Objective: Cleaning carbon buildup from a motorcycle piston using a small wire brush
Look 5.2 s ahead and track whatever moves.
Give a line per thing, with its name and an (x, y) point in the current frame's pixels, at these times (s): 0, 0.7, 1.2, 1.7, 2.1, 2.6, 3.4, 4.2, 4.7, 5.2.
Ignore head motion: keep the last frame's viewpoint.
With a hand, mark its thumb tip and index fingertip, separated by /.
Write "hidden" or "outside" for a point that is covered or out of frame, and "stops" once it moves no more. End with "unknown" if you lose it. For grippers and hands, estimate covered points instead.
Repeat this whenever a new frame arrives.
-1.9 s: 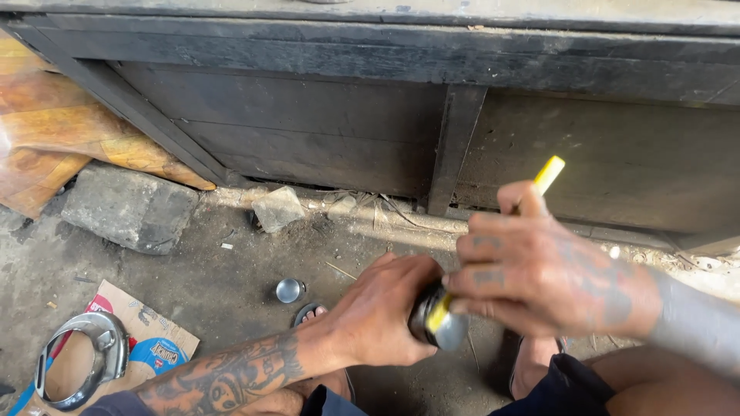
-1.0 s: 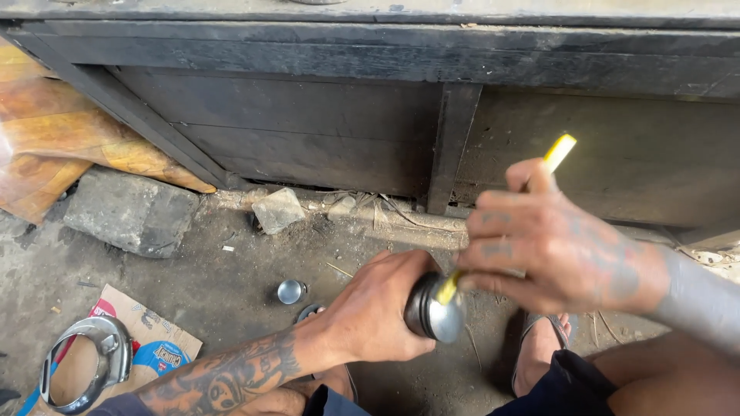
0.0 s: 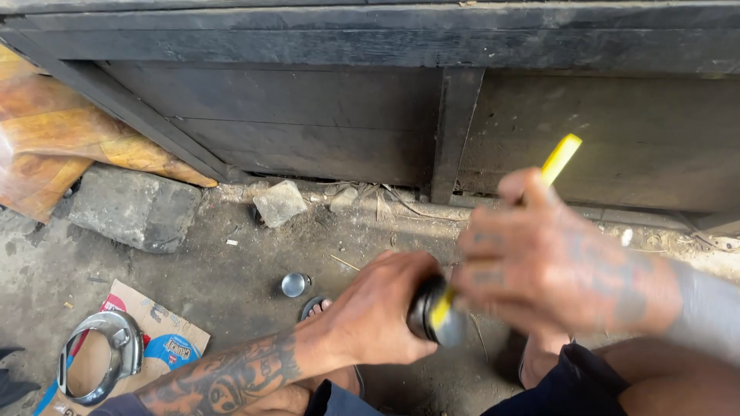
metal motorcycle piston: (432, 311) (429, 291) (429, 290) (432, 291) (430, 294) (426, 287) (420, 284) (407, 258) (404, 249) (414, 254)
small yellow wire brush: (505, 231) (516, 204) (500, 235) (509, 214) (508, 217) (497, 237) (579, 132) (497, 240) (494, 230) (494, 229)
left hand: (442, 333)/(432, 304) (434, 313)/(423, 273) (436, 315)/(429, 284) (436, 319)/(425, 274) (435, 321)/(424, 280) (450, 314)/(426, 279) (423, 291)/(419, 243) (431, 295)/(409, 201) (434, 290)/(408, 222) (418, 295)/(425, 228)
right hand: (469, 304)/(475, 312) (458, 270)/(460, 260) (454, 295)/(461, 291) (459, 279)/(462, 269) (458, 280)/(468, 275) (458, 306)/(463, 301) (574, 144)/(566, 143) (484, 249)/(470, 241) (482, 244)/(474, 233) (481, 241)/(478, 242)

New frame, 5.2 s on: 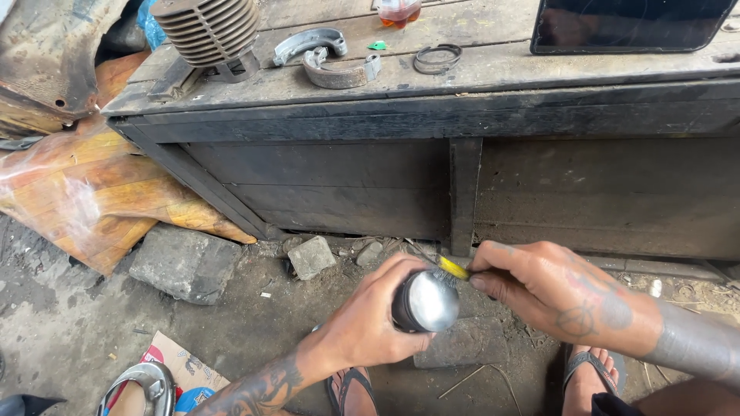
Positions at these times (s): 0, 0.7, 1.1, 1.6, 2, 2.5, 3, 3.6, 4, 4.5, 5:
metal motorcycle piston: (424, 300) (423, 288) (421, 297) (420, 303) (418, 307) (416, 301) (416, 309) (416, 312) (415, 313) (417, 313) (417, 320)
small yellow wire brush: (491, 278) (509, 284) (506, 283) (509, 282) (505, 287) (508, 276) (517, 288) (511, 292) (504, 294) (506, 277) (497, 304)
left hand: (428, 337)/(434, 278) (424, 305)/(422, 254) (423, 315)/(422, 264) (423, 324)/(418, 268) (421, 325)/(416, 271) (427, 322)/(418, 277) (422, 324)/(418, 271) (420, 326)/(417, 277) (421, 324)/(417, 279) (425, 332)/(420, 285) (432, 336)/(423, 289)
right hand: (481, 289)/(478, 289) (472, 291)/(452, 270) (470, 293)/(447, 278) (469, 286)/(448, 273) (467, 291)/(445, 276) (470, 306)/(441, 295) (478, 295)/(453, 282) (470, 296)/(443, 280) (472, 302)/(437, 283) (466, 305)/(434, 288) (467, 316)/(429, 296)

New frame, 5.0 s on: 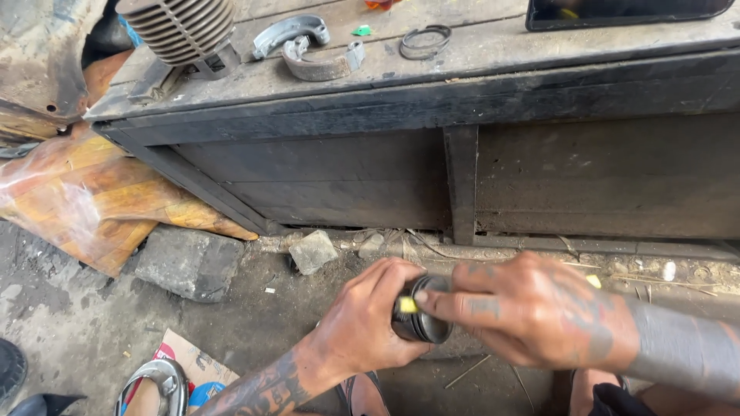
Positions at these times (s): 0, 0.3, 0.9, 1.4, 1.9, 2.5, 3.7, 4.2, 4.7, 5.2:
small yellow wire brush: (501, 294) (510, 272) (520, 281) (514, 289) (513, 293) (512, 301) (508, 308) (509, 279) (503, 315) (508, 279)
left hand: (435, 328)/(423, 280) (427, 327)/(417, 268) (430, 333)/(419, 280) (434, 331)/(422, 284) (424, 333)/(419, 277) (425, 337)/(418, 286) (428, 344)/(420, 286) (429, 346)/(421, 285) (427, 350)/(422, 287) (426, 343)/(418, 287)
right hand: (469, 308)/(429, 289) (471, 297)/(433, 283) (482, 298)/(444, 277) (480, 318)/(440, 307) (481, 301)/(439, 285) (479, 306)/(437, 290) (481, 314)/(438, 293) (475, 316)/(432, 298) (480, 325)/(431, 311) (474, 306)/(434, 290)

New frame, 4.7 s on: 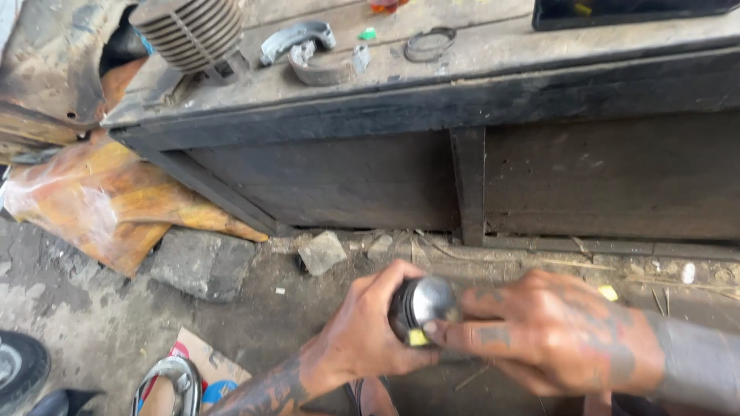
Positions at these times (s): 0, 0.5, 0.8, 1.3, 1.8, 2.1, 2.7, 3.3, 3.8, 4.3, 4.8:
metal motorcycle piston: (421, 309) (418, 313) (414, 307) (432, 355) (432, 362) (431, 374) (417, 382) (414, 345) (466, 309) (475, 326) (479, 332)
small yellow wire brush: (512, 315) (517, 279) (506, 303) (540, 194) (545, 193) (541, 191) (556, 185) (575, 190) (599, 253) (587, 343) (542, 369)
left hand: (435, 352)/(430, 288) (434, 345)/(426, 288) (429, 355)/(425, 295) (445, 368)/(437, 308) (446, 373)/(434, 316) (442, 358)/(435, 327) (431, 381)/(425, 351) (425, 369)/(433, 311) (483, 334)/(468, 296) (495, 340)/(464, 304) (491, 350)/(473, 318)
right hand: (488, 326)/(438, 312) (483, 306)/(442, 291) (480, 322)/(437, 313) (526, 202)/(515, 186) (538, 204)/(531, 185) (532, 202)/(526, 182) (524, 212)/(515, 197) (540, 212)/(530, 197) (602, 266)/(572, 249) (589, 350)/(573, 342) (533, 372)/(519, 343)

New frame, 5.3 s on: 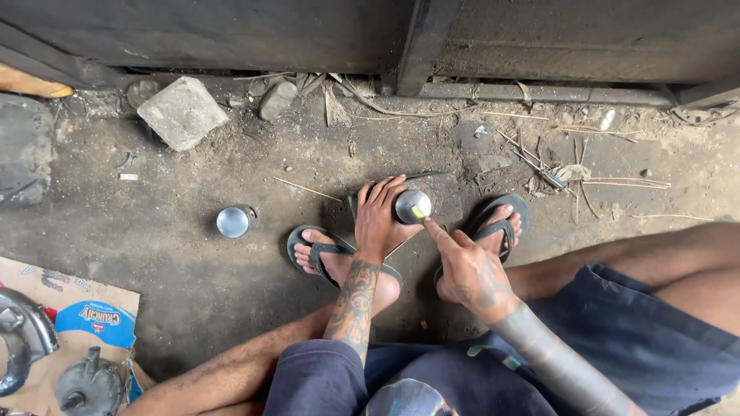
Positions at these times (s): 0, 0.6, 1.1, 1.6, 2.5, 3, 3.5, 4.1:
small yellow wire brush: (445, 243) (429, 221) (450, 253) (424, 228) (459, 233) (458, 230) (449, 217) (457, 231)
right hand: (442, 252)/(428, 226) (447, 243)/(415, 206) (460, 264)/(425, 220) (444, 254)/(411, 211) (466, 243)/(437, 206) (463, 238)/(433, 216) (466, 232)/(436, 212) (468, 239)/(439, 206)

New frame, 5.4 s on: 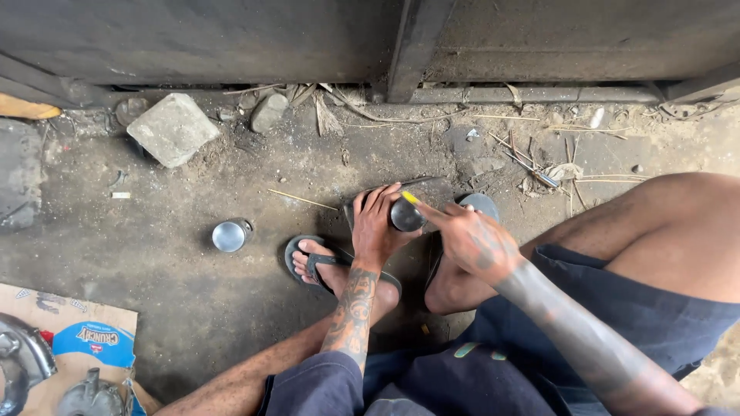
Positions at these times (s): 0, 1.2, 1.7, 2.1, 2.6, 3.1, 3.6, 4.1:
small yellow wire brush: (444, 221) (453, 231) (443, 220) (450, 237) (438, 219) (451, 226) (452, 224) (439, 216)
right hand: (454, 234)/(420, 207) (479, 222)/(454, 202) (453, 234)/(422, 206) (465, 232)/(452, 219) (441, 231)/(416, 208) (448, 231)/(418, 211) (462, 232)/(427, 208) (454, 223)/(423, 209)

